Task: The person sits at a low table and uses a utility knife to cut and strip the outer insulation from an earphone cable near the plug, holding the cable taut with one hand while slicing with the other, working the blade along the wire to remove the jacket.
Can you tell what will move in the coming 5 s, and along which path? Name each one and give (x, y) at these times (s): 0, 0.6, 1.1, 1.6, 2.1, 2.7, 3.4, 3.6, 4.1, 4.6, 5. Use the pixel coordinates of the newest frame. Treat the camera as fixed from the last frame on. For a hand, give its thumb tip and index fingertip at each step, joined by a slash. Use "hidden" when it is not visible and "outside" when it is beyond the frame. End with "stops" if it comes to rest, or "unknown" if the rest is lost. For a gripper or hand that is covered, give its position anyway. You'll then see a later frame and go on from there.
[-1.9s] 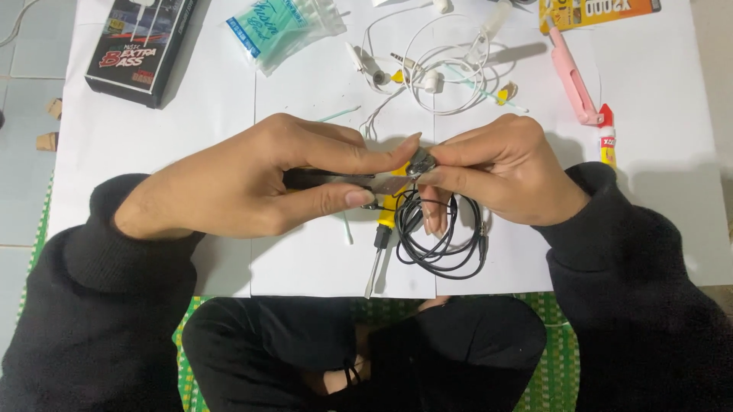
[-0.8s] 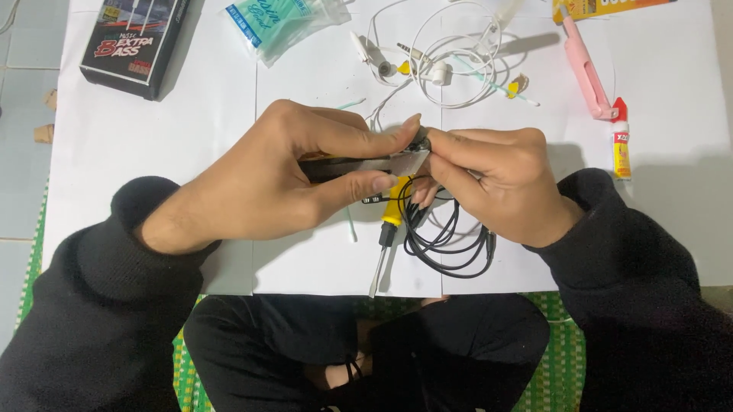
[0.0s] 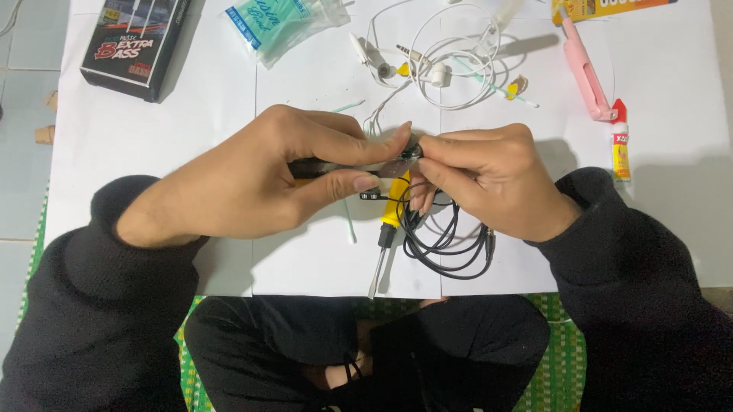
yellow and black utility knife: (318, 168) (309, 172) (308, 173) (312, 173) (317, 171) (321, 171) (308, 174) (307, 175) (305, 180) (308, 175) (316, 165)
left hand: (368, 194)/(411, 152) (352, 196)/(410, 152) (354, 201)/(409, 158) (359, 199)/(409, 151) (372, 197)/(407, 149) (380, 195)/(410, 147) (358, 204)/(407, 163) (356, 207)/(405, 169) (349, 216)/(397, 188) (362, 203)/(410, 158) (378, 193)/(404, 139)
right hand: (420, 169)/(405, 161) (420, 175)/(409, 174) (425, 179)/(414, 180) (420, 174)/(407, 168) (422, 168)/(403, 153) (426, 165)/(405, 146) (421, 177)/(407, 172) (423, 181)/(413, 181) (430, 191)/(409, 173) (424, 174)/(415, 176) (427, 160)/(405, 137)

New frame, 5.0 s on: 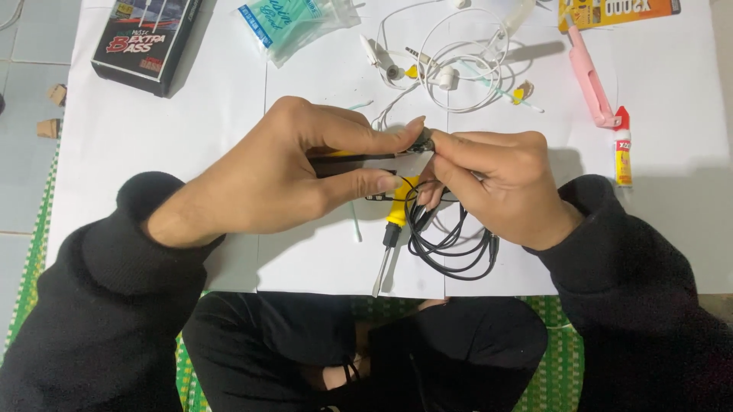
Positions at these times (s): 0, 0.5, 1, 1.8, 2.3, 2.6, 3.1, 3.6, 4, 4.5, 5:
yellow and black utility knife: (332, 164) (333, 130) (375, 109) (400, 123) (394, 115) (378, 90) (404, 102) (443, 94) (540, 72) (512, 82) (483, 93)
black wired earphones: (447, 223) (444, 206) (447, 208) (450, 201) (452, 210) (452, 216) (451, 225) (453, 223) (449, 206) (455, 218) (453, 210)
left hand: (390, 194)/(418, 143) (396, 153)/(415, 63) outside/(414, 47) (472, 96)/(467, 103) (458, 99)/(451, 93) (446, 68)/(426, 56) (457, 81)/(458, 61) (419, 47)/(475, 21) (414, 35)/(443, 41) (459, 108)/(470, 98) (451, 121)/(454, 108)
right hand: (437, 166)/(416, 143) (441, 139)/(428, 122) (445, 130)/(431, 107) (465, 122)/(451, 105) (470, 105)/(473, 91) (428, 171)/(433, 138) (402, 176)/(429, 124) (437, 139)/(438, 100) (549, 73)/(551, 42) (506, 77)/(475, 71) (464, 114)/(459, 76)

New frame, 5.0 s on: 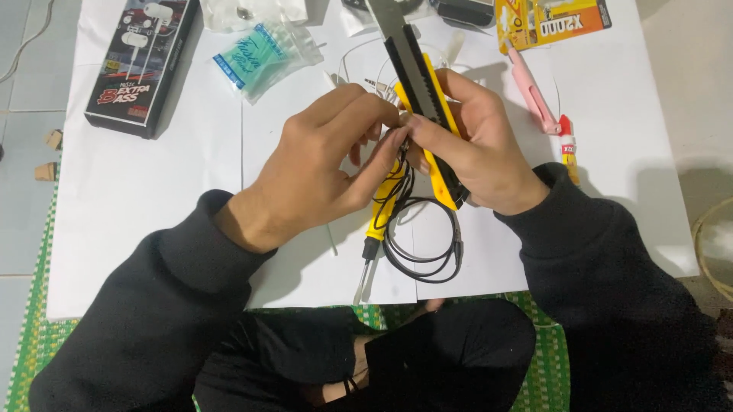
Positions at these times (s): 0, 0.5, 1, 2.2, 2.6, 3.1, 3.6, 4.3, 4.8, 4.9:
yellow and black utility knife: (426, 109) (441, 99) (438, 133) (451, 127) (438, 146) (438, 153) (434, 158) (428, 163) stops
left hand: (398, 134)/(398, 123) (402, 139)/(393, 156) (387, 113)/(385, 120) (395, 122)/(396, 133) (384, 107)/(383, 115) (385, 109)/(380, 119) (380, 119)/(384, 114) (374, 105)/(375, 107) (376, 115)/(378, 116) (379, 117)/(381, 115)
right hand: (413, 128)/(405, 96) (424, 119)/(426, 96) (422, 151)/(427, 128) (425, 138)/(422, 125) (414, 157)/(418, 157) (414, 160)/(418, 164) (410, 161)/(408, 165) stops

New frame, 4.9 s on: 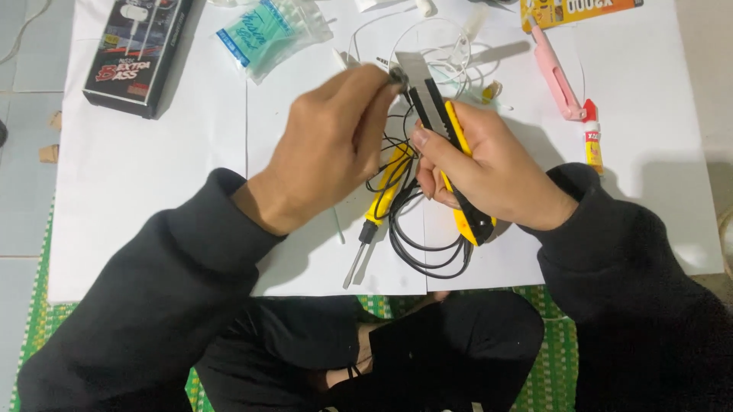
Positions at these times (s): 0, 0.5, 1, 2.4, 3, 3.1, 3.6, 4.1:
left hand: (389, 92)/(391, 89) (384, 82)/(386, 81) (380, 73)/(383, 74) (382, 77)/(383, 75) (382, 74)/(384, 72) (387, 81)/(387, 80) (381, 70)/(382, 71) (387, 78)/(389, 77)

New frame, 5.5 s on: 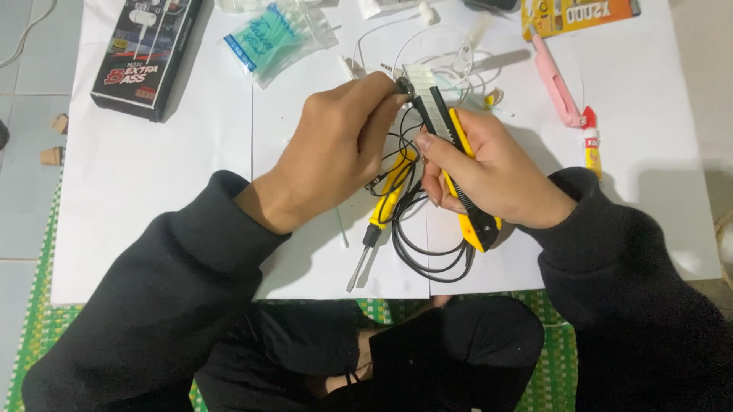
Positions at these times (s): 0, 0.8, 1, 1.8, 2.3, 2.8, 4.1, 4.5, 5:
yellow and black utility knife: (452, 154) (452, 152) (450, 157) (451, 156) (453, 156) (451, 157) (461, 141) (452, 147) (452, 152)
left hand: (394, 99)/(398, 96) (392, 95)/(391, 99) (385, 86)/(388, 90) (390, 93)/(389, 98) (391, 88)/(392, 92) (389, 92)/(387, 99) (396, 90)/(397, 100) (403, 96)/(403, 105) (398, 88)/(392, 101)
right hand: (423, 143)/(427, 154) (421, 143)/(429, 153) (422, 144)/(425, 154) (421, 142)/(426, 154) (420, 143)/(429, 155) (422, 143)/(427, 154) (430, 130)/(434, 139) (424, 137)/(423, 144) (422, 140)/(430, 154)

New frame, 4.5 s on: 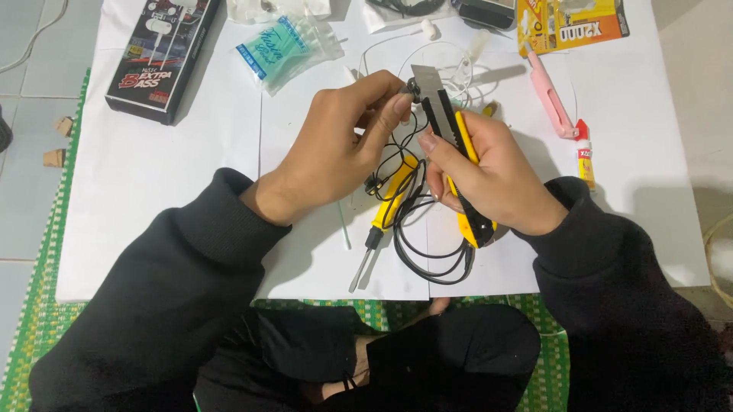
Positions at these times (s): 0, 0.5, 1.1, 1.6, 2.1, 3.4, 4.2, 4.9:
left hand: (409, 104)/(408, 113) (405, 96)/(398, 108) (400, 109)/(399, 114) (398, 101)/(396, 109) (395, 98)/(395, 104) (395, 96)/(396, 104) (404, 107)/(402, 114) (410, 105)/(409, 115)

